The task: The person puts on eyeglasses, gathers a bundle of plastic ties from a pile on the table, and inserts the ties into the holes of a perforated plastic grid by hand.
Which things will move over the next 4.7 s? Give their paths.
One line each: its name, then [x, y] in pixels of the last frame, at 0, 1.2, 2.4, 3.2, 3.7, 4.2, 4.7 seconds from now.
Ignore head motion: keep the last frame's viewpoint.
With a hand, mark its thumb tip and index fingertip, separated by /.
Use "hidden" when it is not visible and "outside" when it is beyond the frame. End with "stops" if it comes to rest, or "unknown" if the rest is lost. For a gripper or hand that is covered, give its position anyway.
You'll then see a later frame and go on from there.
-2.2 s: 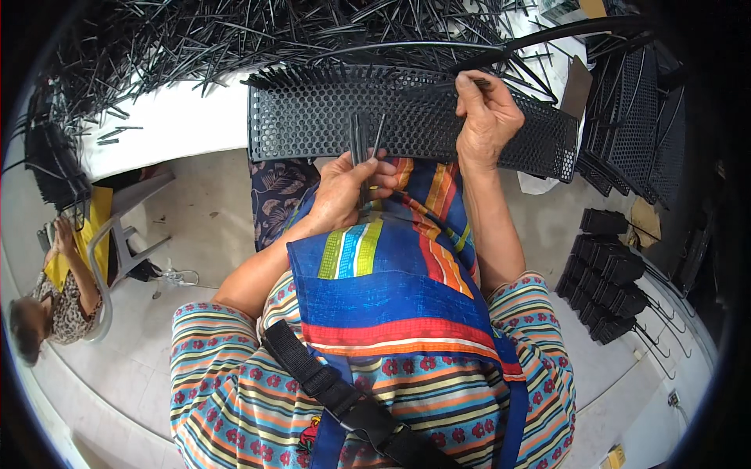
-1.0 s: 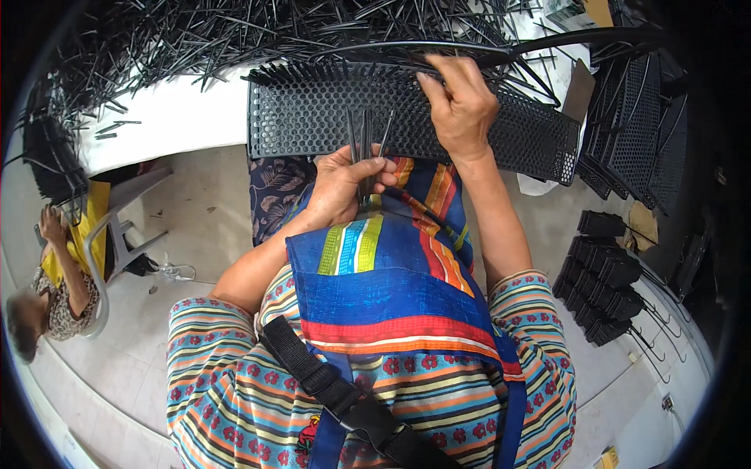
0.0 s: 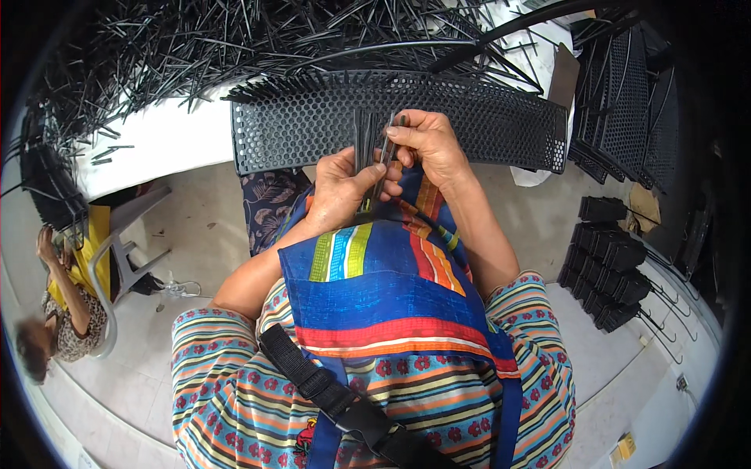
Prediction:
small bundle of black plastic ties: [371, 148] [371, 149] [363, 135] [376, 145] [392, 148] [384, 123] [376, 128]
left hand: [382, 166]/[390, 161] [379, 156]/[381, 151] [371, 149]/[379, 140] [376, 155]/[384, 149] [389, 154]/[404, 151] [377, 143]/[389, 135] [375, 148]/[390, 145]
right hand: [388, 128]/[390, 132] [423, 74]/[431, 70] [470, 87]/[471, 88] [427, 76]/[432, 67] [400, 123]/[401, 123] [448, 105]/[448, 112] [454, 77]/[461, 73]

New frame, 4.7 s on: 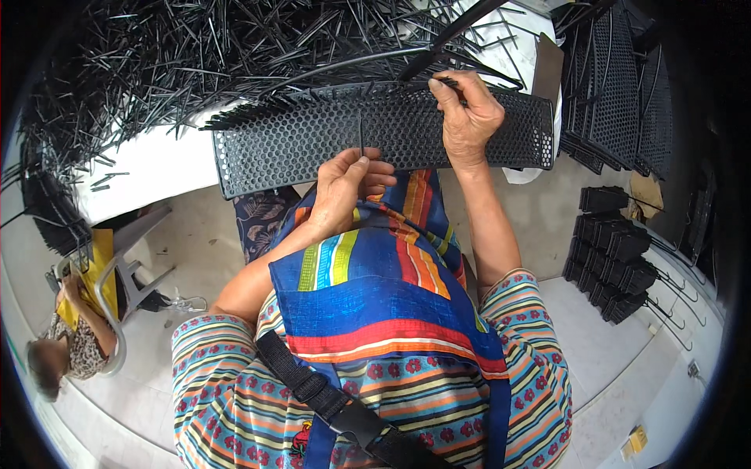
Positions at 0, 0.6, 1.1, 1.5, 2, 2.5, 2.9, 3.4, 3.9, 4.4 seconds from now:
small bundle of black plastic ties: [361, 138] [389, 131] hidden hidden hidden hidden hidden hidden hidden hidden
left hand: [361, 158]/[377, 154] [386, 154]/[398, 146] [407, 144]/[401, 128] [403, 148]/[402, 131] [397, 141]/[396, 126] [399, 144]/[401, 129] [195, 116]/[168, 88] [212, 102]/[186, 51] [205, 114]/[185, 83] [206, 120]/[181, 92]
right hand: [431, 81]/[438, 77] [425, 98]/[430, 85] [471, 76]/[476, 74] [451, 79]/[455, 79] [428, 90]/[432, 72] [427, 101]/[430, 88] [430, 98]/[433, 86] [435, 107]/[438, 93] [442, 108]/[444, 96] [446, 107]/[448, 96]

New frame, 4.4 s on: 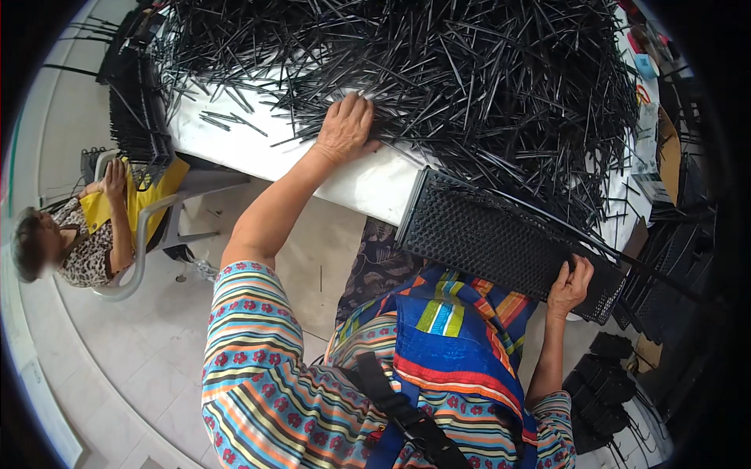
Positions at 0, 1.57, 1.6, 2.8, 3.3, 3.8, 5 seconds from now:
thick bundle of black plastic ties: [350, 115] [314, 112] [314, 112] [312, 44] outside [407, 32] [392, 42]
left hand: [376, 144]/[371, 100] [318, 127]/[326, 80] [317, 127]/[327, 80] [273, 33]/[325, 2] outside [436, 40]/[434, 34] [417, 42]/[402, 36]
right hand: [569, 263]/[574, 255] [571, 263]/[576, 258] [571, 263]/[576, 258] [568, 260]/[573, 252] [523, 248]/[533, 239] [437, 93]/[452, 53] [428, 59]/[408, 57]

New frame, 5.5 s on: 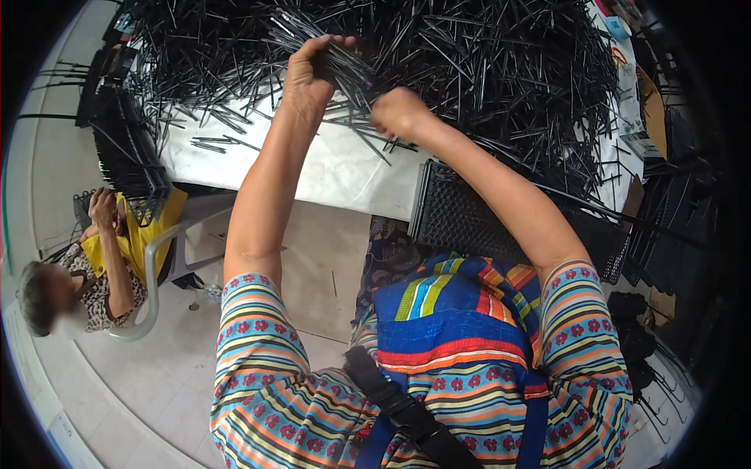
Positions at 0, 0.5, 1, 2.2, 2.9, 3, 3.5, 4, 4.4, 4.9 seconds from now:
thick bundle of black plastic ties: [334, 66] [330, 85] [370, 97] [367, 112] [361, 75] [351, 77] [338, 62] [340, 83] [472, 237] [477, 253]
left hand: [327, 38]/[332, 37] [323, 58]/[335, 54] [370, 107]/[398, 100] [391, 121]/[369, 104] [379, 63]/[366, 43] [402, 77]/[379, 54] [378, 52]/[363, 43] [359, 75]/[358, 61] [484, 255]/[491, 235] [483, 284]/[489, 263]
right hand: [370, 117]/[374, 124] [365, 101]/[370, 116] [388, 36]/[348, 51] [340, 97]/[341, 98] [422, 54]/[398, 66] [416, 51]/[390, 65] [405, 69]/[389, 95] [452, 102]/[468, 80] [482, 164]/[455, 151] [532, 208]/[511, 189]

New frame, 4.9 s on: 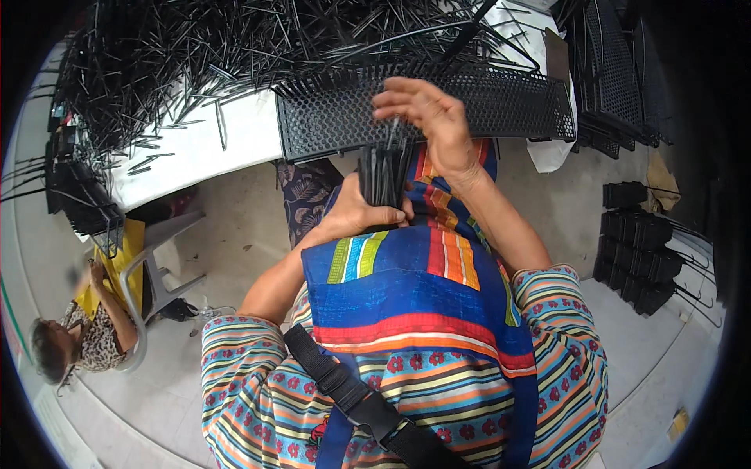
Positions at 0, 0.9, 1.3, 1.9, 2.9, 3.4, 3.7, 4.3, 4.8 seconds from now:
thick bundle of black plastic ties: [383, 182] [370, 174] [356, 175] [363, 169] [357, 173] [352, 171] stops
left hand: [403, 218]/[408, 190] [387, 197]/[386, 187] [375, 192]/[373, 186] [381, 187]/[380, 184] [375, 190]/[376, 184] [375, 191]/[374, 181] [369, 197]/[367, 185] [364, 199]/[365, 189] [369, 195]/[370, 185]
right hand: [417, 93]/[388, 87] [397, 109]/[397, 110] [441, 70]/[446, 61] [377, 59]/[380, 50] [405, 58]/[409, 55] [375, 75]/[372, 66] [380, 118]/[387, 109] [381, 141]/[386, 131] [376, 144]/[377, 143]

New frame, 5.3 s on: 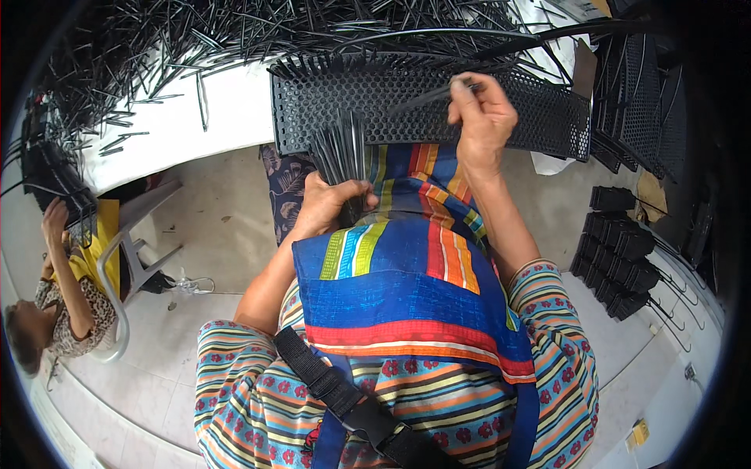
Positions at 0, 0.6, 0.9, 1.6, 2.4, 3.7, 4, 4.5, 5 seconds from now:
right hand: [453, 83]/[453, 81] [432, 65]/[435, 59] [441, 65]/[443, 59] [418, 60]/[419, 50] [379, 143]/[390, 147] [455, 68]/[461, 64] [440, 63]/[445, 57] [434, 57]/[434, 47] [367, 141]/[370, 137]

